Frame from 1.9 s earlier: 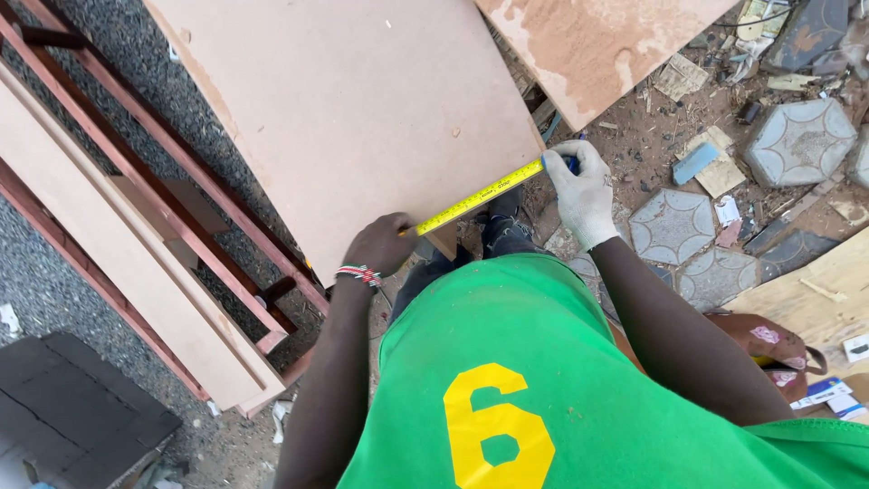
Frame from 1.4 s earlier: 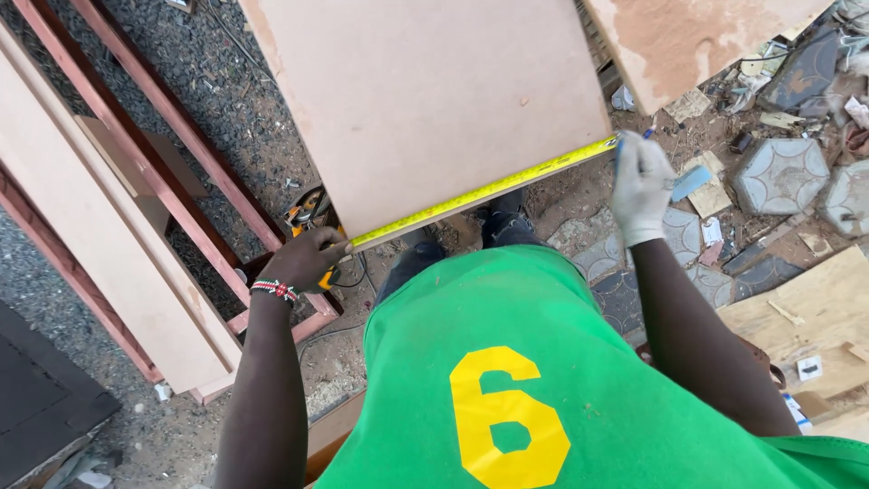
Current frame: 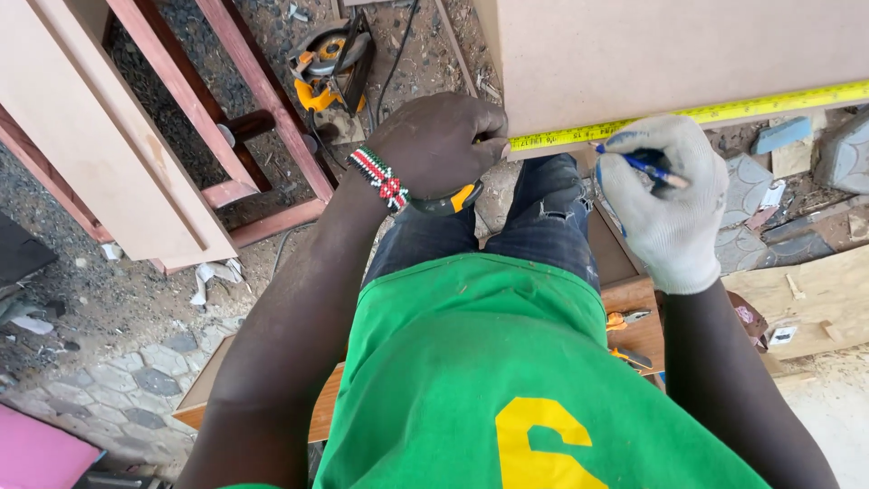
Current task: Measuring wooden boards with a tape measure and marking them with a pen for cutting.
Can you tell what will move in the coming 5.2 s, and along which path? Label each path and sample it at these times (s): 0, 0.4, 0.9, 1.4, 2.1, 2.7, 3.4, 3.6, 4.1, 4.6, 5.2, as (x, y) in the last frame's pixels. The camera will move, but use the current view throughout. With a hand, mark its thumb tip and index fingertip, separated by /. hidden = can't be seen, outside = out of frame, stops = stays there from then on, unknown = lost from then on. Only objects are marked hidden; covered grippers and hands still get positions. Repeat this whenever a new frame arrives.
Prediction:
blue pencil: (644, 166) (622, 174) (618, 176) (619, 180) (620, 178) (665, 196) (617, 182) (615, 178) (611, 179) (620, 188) (636, 185)
right hand: (617, 152)/(616, 149) (595, 156)/(601, 151) (594, 154)/(594, 156) (592, 157)/(592, 157) (599, 158)/(596, 157) (632, 162)/(648, 159) (592, 157)/(598, 154) (589, 155)/(594, 152) (589, 157)/(594, 153) (598, 163)/(602, 157) (607, 158)/(618, 151)

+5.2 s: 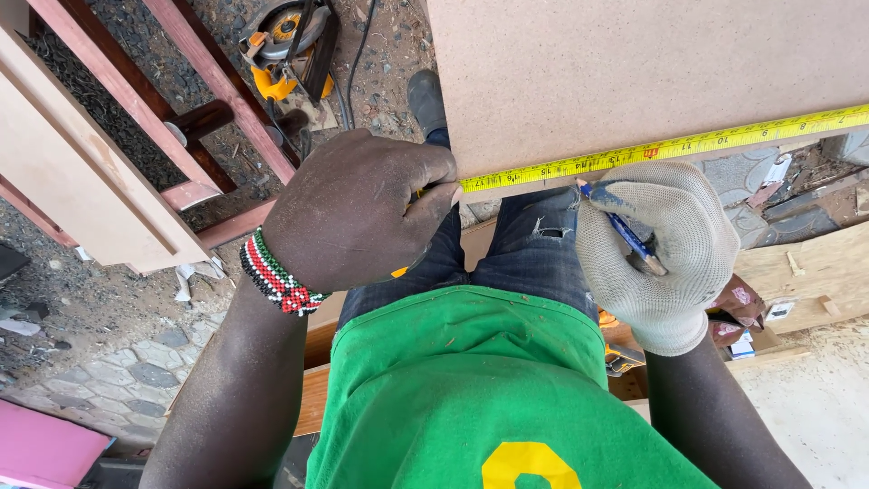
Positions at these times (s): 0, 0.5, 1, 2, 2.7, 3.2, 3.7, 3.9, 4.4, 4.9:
left hand: (454, 184)/(419, 204) (453, 185)/(419, 205) (454, 187)/(426, 207) (453, 187)/(441, 203) (453, 187)/(436, 205) (453, 187)/(430, 206) (453, 188)/(423, 207) (455, 188)/(431, 204) (452, 188)/(420, 209) (453, 190)/(425, 207)

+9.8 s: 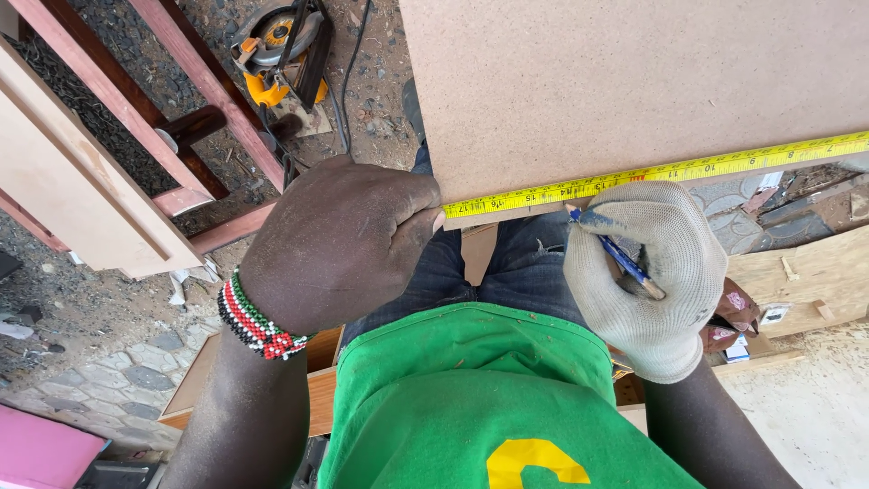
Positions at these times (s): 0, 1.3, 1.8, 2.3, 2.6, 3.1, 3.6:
yellow and black tape measure: (557, 193) (560, 190) (564, 188) (607, 200) (649, 106) (557, 186) (561, 172)
blue pencil: (618, 254) (621, 247) (623, 250) (702, 326) (748, 393) (692, 180) (779, 120)
left hand: (432, 211)/(403, 230) (431, 209)/(406, 226) (438, 208)/(413, 223) (468, 243)/(416, 234) (465, 192)/(441, 177) (465, 202)/(449, 207) (481, 260)/(461, 188)
right hand: (581, 219)/(592, 217) (586, 215)/(587, 218) (590, 218)/(589, 225) (641, 303)/(651, 300) (706, 362)/(718, 359) (631, 229)/(656, 200) (678, 179)/(705, 152)

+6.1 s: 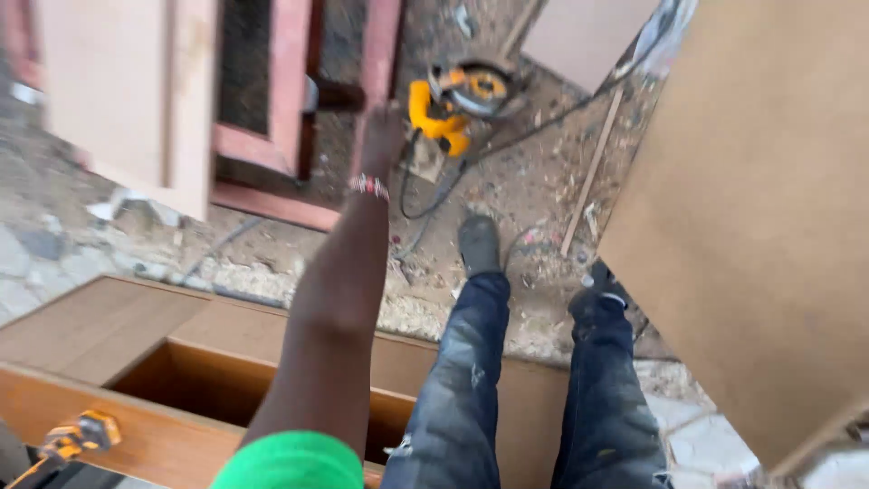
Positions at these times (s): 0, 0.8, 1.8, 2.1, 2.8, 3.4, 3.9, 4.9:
orange circular saw: (462, 106) (509, 200) outside outside outside outside outside outside
left hand: (395, 122)/(400, 115) (429, 167)/(497, 172) unknown

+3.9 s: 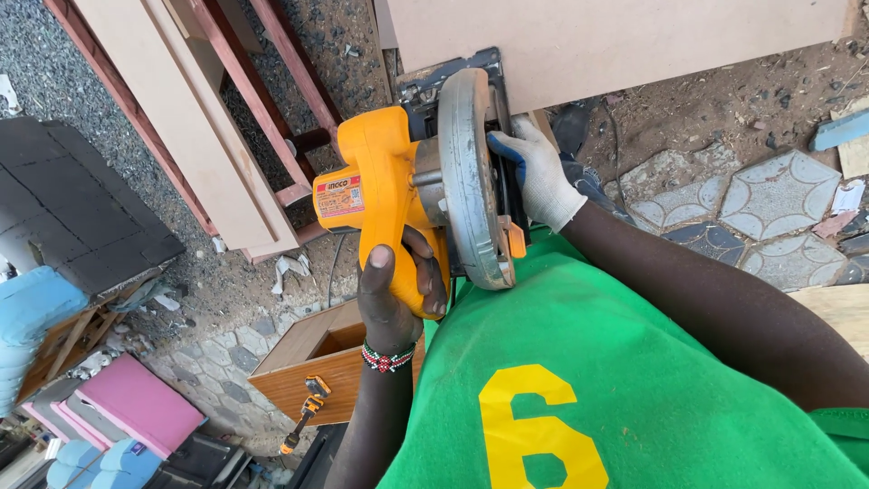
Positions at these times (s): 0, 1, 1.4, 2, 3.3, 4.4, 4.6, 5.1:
orange circular saw: (424, 183) (424, 186) (423, 189) (417, 186) (416, 181) (309, 214) (299, 167) (339, 77)
left hand: (383, 255)/(428, 254) (385, 255)/(431, 254) (385, 254)/(430, 253) (386, 252)/(429, 253) (391, 250)/(432, 252) (232, 239)/(270, 236) (231, 171)/(264, 172) (339, 100)/(350, 98)
right hand: (481, 130)/(483, 119) (485, 132)/(488, 123) (490, 135)/(492, 125) (553, 110)/(539, 105) (536, 116)/(535, 119) (408, 219)/(399, 225) (391, 216)/(380, 225) (304, 140)/(317, 140)

